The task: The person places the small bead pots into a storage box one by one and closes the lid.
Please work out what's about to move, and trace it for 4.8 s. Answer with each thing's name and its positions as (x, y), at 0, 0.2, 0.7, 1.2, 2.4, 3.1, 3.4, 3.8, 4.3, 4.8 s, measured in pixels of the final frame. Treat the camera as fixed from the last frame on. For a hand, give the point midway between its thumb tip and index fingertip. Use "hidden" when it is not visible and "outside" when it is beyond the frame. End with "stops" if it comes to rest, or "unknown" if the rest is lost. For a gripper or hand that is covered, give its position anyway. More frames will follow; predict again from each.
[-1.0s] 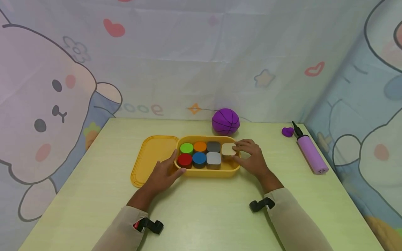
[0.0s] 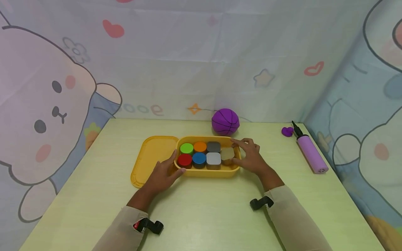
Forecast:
right hand: (227, 147) (227, 148) (227, 149) (226, 150) (225, 145) (194, 164) (181, 180) (178, 187) (175, 186) (170, 186)

